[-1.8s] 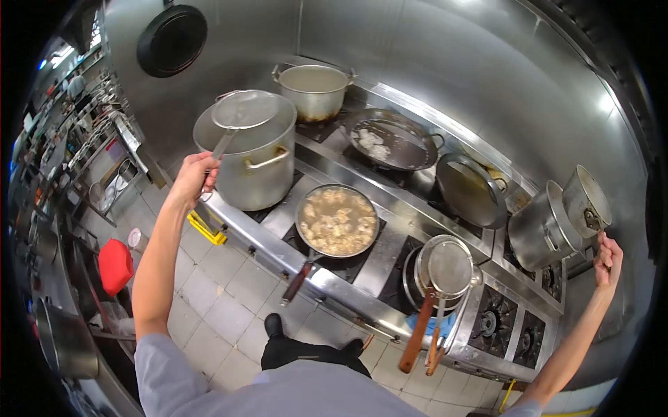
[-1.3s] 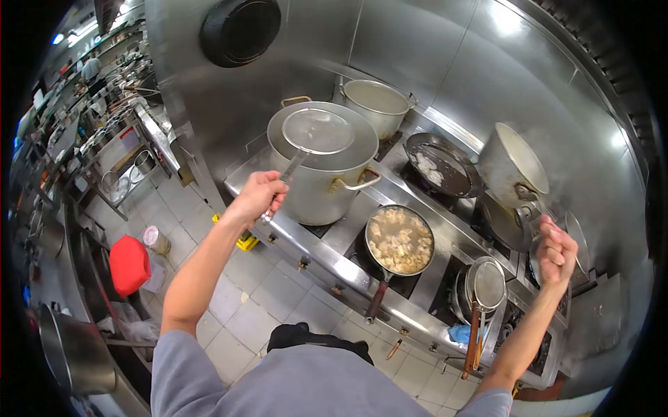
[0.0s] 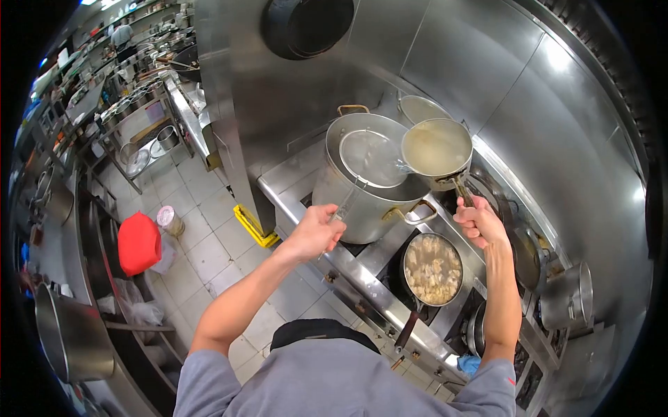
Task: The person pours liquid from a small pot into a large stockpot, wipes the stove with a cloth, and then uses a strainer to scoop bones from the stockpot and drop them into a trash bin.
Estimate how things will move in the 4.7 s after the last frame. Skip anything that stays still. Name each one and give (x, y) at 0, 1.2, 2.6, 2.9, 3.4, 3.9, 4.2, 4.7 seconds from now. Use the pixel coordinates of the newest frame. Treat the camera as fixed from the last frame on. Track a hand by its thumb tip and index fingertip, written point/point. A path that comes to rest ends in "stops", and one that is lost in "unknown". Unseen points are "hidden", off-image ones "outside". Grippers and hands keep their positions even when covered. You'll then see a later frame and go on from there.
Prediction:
small aluminum saucepan: (437, 152) (431, 139) (603, 277) (608, 310) (595, 303) (582, 297) (581, 297) (592, 297)
fine mesh strainer with wire handle: (374, 158) (376, 160) (410, 174) (417, 181) (407, 176) (413, 187) (407, 178) (427, 175)
left hand: (344, 225)/(347, 221) (347, 225)/(352, 220) (371, 230)/(366, 219) (384, 226)/(382, 230) (383, 210)/(384, 211) (392, 223)/(392, 225) (386, 214)/(385, 217) (404, 214)/(402, 218)
right hand: (459, 216)/(465, 201) (439, 218)/(442, 205) (582, 328)/(580, 324) (596, 332)/(596, 331) (590, 312)/(588, 315) (583, 302)/(584, 303) (588, 299)/(587, 301) (591, 307)/(593, 311)

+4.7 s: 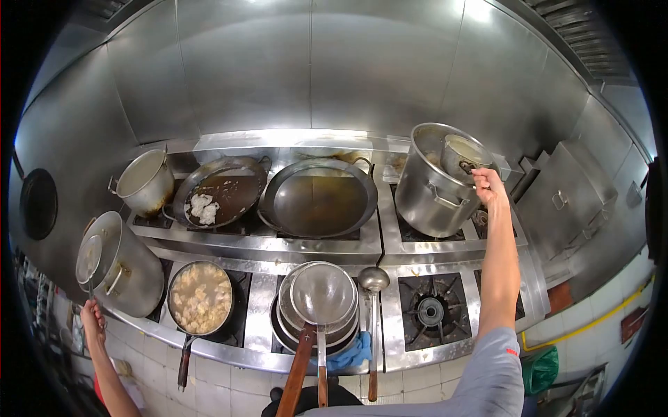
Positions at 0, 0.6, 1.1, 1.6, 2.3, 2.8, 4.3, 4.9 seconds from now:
small aluminum saucepan: (462, 155) (473, 145) (266, 193) (80, 245) (74, 247) (72, 244) (76, 232) (69, 228)
fine mesh strainer with wire handle: (89, 259) (85, 262) (75, 266) (68, 273) stops
left hand: (88, 296)/(92, 298) (90, 301)/(92, 307) (81, 306)/(82, 304) (79, 312)/(81, 309) (83, 313)/(86, 307) stops
right hand: (474, 168)/(484, 169) (502, 157)/(506, 159) (343, 247)/(329, 238) (89, 279)/(86, 270) (87, 276)/(86, 263) (87, 277)/(84, 264) (98, 278)/(96, 269) (96, 279)/(95, 272)

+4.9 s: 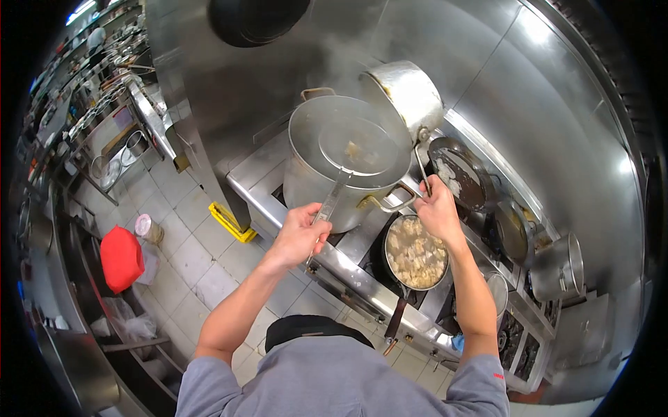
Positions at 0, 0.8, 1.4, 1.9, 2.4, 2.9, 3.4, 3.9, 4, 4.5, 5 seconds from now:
small aluminum saucepan: (402, 100) (574, 232) (597, 283) (583, 271) (571, 263) (577, 267) (597, 269) (600, 265) (596, 259) (533, 201) (427, 140)
fine mesh strainer with wire handle: (357, 144) (387, 154) (402, 168) (389, 158) (388, 158) (398, 158) (445, 172) (439, 175) (425, 171) (376, 158) (336, 149)
left hand: (331, 223)/(336, 214) (343, 224)/(342, 210) (376, 222)/(373, 214) (367, 211)/(367, 207) (367, 219)/(367, 214) (375, 216)/(377, 211) (419, 226)/(419, 237) (403, 228)/(401, 226) (386, 223)/(385, 220) (341, 221)/(340, 215) (318, 224)/(320, 219)
right hand: (422, 198)/(427, 191) (573, 296)/(567, 291) (589, 297)/(586, 300) (579, 280)/(577, 281) (572, 270)/(573, 272) (580, 272)/(582, 275) (598, 281)/(599, 285) (605, 291)/(604, 290) (604, 290)/(602, 287) (556, 257)/(556, 247) (467, 201)/(467, 186)

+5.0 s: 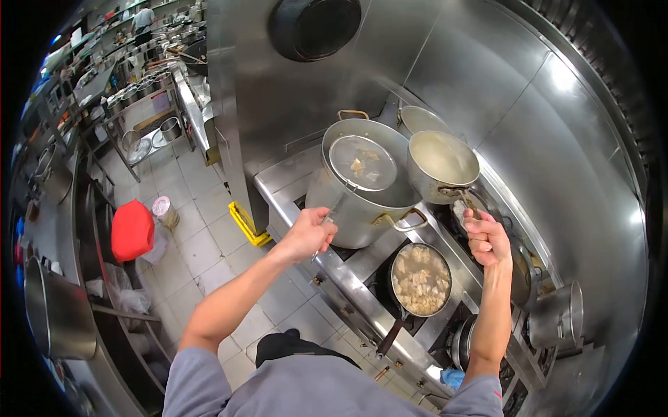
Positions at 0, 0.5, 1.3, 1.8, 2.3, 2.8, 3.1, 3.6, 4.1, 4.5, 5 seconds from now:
small aluminum saucepan: (443, 166) (421, 153) (421, 148) (421, 141) (435, 137) (529, 249) (580, 318) (597, 331) (575, 321) (569, 315) (573, 314)
fine mesh strainer with wire handle: (362, 163) (361, 160) (362, 161) (370, 163) (379, 166) (392, 173) (391, 169) (397, 171) (420, 182) stops
left hand: (335, 226)/(337, 223) (333, 223)/(337, 215) (334, 224)/(332, 209) (338, 225)/(342, 222) (344, 228)/(347, 222) (342, 227)/(343, 217) (344, 216)/(342, 206) (372, 189)/(373, 193) (399, 203)/(399, 211) (394, 212)/(394, 220) (395, 215)/(393, 218)
right hand: (472, 225)/(473, 211) (441, 218)/(446, 201) (427, 220)/(434, 207) (426, 221)/(430, 211) (436, 226)/(441, 215) (520, 326)/(527, 314) (561, 365)/(565, 361) (588, 341)/(584, 346) (576, 327)/(578, 328) (570, 319)/(567, 321) (580, 316)/(580, 319)

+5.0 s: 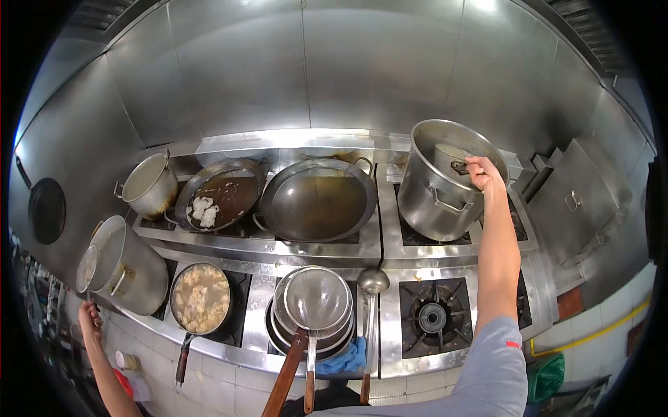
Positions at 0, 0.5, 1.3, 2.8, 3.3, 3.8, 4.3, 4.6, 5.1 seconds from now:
small aluminum saucepan: (453, 163) (476, 144) (227, 172) (95, 237) (93, 233) (97, 224) (86, 224) (92, 223) (199, 268)
fine mesh strainer with wire handle: (87, 269) (85, 266) (72, 275) (74, 281) (74, 280) (77, 277) (77, 278) (77, 274) (82, 271)
left hand: (86, 297)/(89, 299) (85, 297)/(88, 305) (79, 308)/(80, 307) (85, 318)/(87, 314) (86, 318)/(87, 315) (86, 318)/(90, 308) stops
right hand: (468, 155)/(474, 157) (490, 157)/(499, 160) (186, 276)/(178, 269) (90, 281)/(89, 272) (92, 282)/(89, 274) (103, 279)/(102, 272) (96, 280)/(97, 274) (101, 285)/(100, 280) (190, 324)/(194, 326)

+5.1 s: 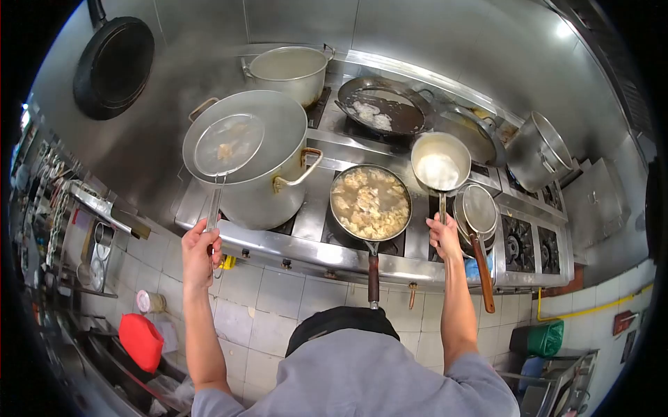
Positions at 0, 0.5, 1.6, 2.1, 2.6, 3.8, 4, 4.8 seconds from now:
small aluminum saucepan: (440, 163) (430, 187) stops
fine mesh strainer with wire handle: (229, 144) (238, 141) (360, 138) (594, 285) (605, 318) (573, 320) (578, 318) (582, 259)
left hand: (216, 228)/(220, 216) (222, 227)/(225, 216) (347, 186)/(352, 198) (567, 313)/(565, 311) (586, 334)/(585, 334) (547, 329)/(542, 330) (544, 329)/(540, 330) (523, 353)/(521, 354)
right hand: (428, 218)/(437, 218) (421, 232)/(425, 234) (465, 390)/(468, 387) (525, 362)/(526, 359) (582, 334)/(585, 331) (568, 335)/(569, 334) (570, 334)/(569, 334) (573, 291)/(573, 293)

